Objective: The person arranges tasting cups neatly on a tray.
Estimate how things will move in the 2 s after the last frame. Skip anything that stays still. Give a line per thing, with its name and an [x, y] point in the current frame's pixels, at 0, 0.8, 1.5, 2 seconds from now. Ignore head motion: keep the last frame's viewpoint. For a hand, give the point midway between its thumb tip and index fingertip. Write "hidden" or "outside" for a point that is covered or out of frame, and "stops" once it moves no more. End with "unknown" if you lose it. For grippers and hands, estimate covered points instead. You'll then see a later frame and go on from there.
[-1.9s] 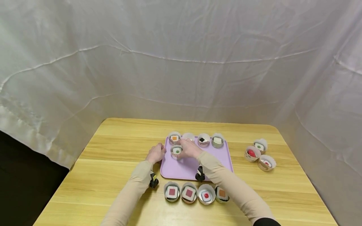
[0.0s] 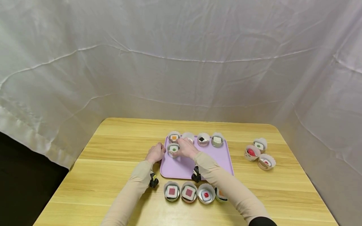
right hand: [175, 152] [175, 151] [179, 150] [188, 150]

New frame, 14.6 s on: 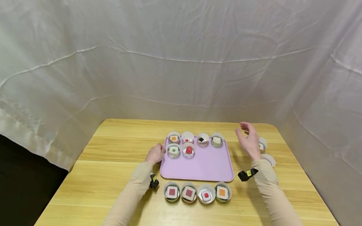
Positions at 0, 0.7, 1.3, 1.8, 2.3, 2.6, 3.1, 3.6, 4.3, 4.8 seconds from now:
clear cup with green-centered sushi roll: [260, 146] [260, 146] [260, 146] [260, 146] [259, 145] [259, 145] [258, 145] [258, 144] [255, 140] [245, 140]
right hand: [240, 127] [256, 126] [257, 134] [258, 139] [259, 142] [259, 144] [259, 144] [259, 145] [254, 141] [243, 140]

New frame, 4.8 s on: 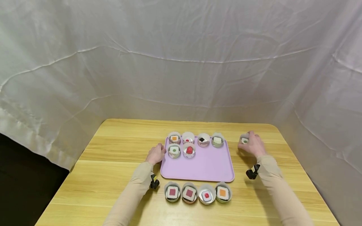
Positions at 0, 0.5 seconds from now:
clear cup with green-centered sushi roll: [245, 140] [237, 140]
right hand: [244, 140] [235, 141]

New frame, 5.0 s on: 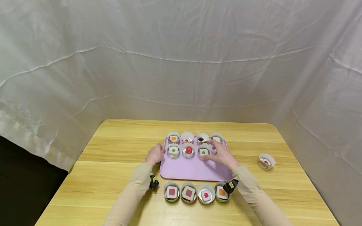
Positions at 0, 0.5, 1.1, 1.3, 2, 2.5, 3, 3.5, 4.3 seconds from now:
clear cup with small red-centered sushi: [266, 162] [266, 162] [266, 162] [266, 162] [266, 162] [267, 162] [265, 161] [259, 157] [244, 154]

